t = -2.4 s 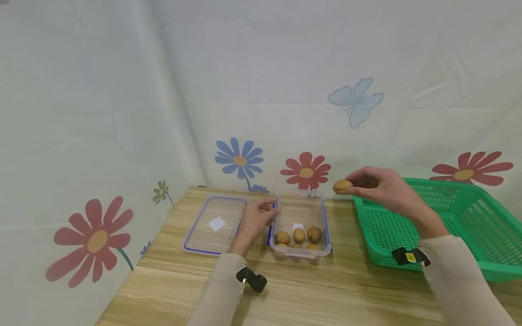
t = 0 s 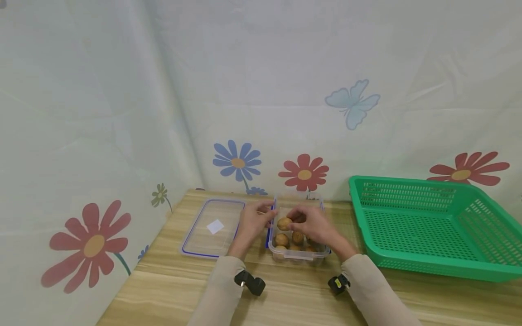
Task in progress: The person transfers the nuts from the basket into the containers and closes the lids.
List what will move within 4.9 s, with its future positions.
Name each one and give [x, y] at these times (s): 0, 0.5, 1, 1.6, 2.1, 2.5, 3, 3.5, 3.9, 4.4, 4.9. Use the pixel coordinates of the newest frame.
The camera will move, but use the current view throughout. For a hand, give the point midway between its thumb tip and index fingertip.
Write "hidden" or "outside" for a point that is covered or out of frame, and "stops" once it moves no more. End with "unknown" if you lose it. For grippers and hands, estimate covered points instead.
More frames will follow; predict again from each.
left hand: [271, 205] [271, 205] [271, 206] [256, 197] [229, 191] [217, 191] [201, 194] [195, 205] [195, 216] [190, 217] [189, 210]
right hand: [282, 221] [281, 223] [282, 221] [273, 206] [257, 197] [243, 199] [235, 208] [231, 219] [231, 224] [231, 226] [234, 219]

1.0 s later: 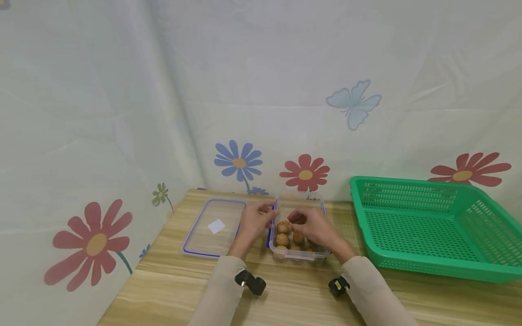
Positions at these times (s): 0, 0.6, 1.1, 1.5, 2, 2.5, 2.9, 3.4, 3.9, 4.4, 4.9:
clear plastic lid with blue rim: [215, 226] [215, 226] [215, 226] [215, 226] [215, 226] [215, 226] [216, 228] [215, 227] [214, 220] [224, 209] [250, 203]
left hand: [272, 205] [257, 197] [230, 190] [218, 191] [203, 194] [196, 205] [196, 216] [192, 217] [191, 209] [198, 197] [222, 192]
right hand: [283, 221] [274, 205] [258, 197] [244, 199] [236, 208] [232, 219] [232, 224] [232, 226] [235, 219] [247, 207] [274, 200]

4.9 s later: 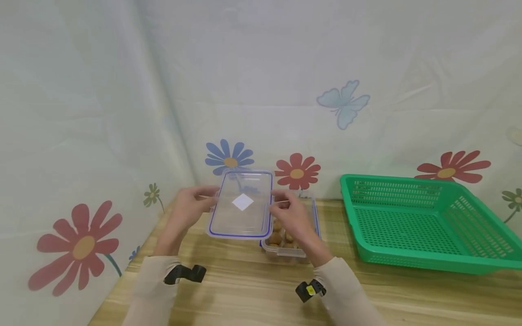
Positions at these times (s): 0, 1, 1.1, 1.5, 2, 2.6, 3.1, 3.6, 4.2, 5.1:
clear plastic lid with blue rim: [242, 203] [293, 200] [293, 200] [295, 198] [297, 190] [297, 186] [298, 185] [297, 193] [294, 200] [292, 212]
left hand: [214, 192] [261, 188] [261, 186] [261, 188] [261, 186] [263, 185] [265, 185] [265, 183] [265, 190] [265, 201]
right hand: [266, 199] [314, 196] [315, 196] [317, 192] [316, 192] [319, 189] [320, 186] [318, 184] [314, 192] [310, 204]

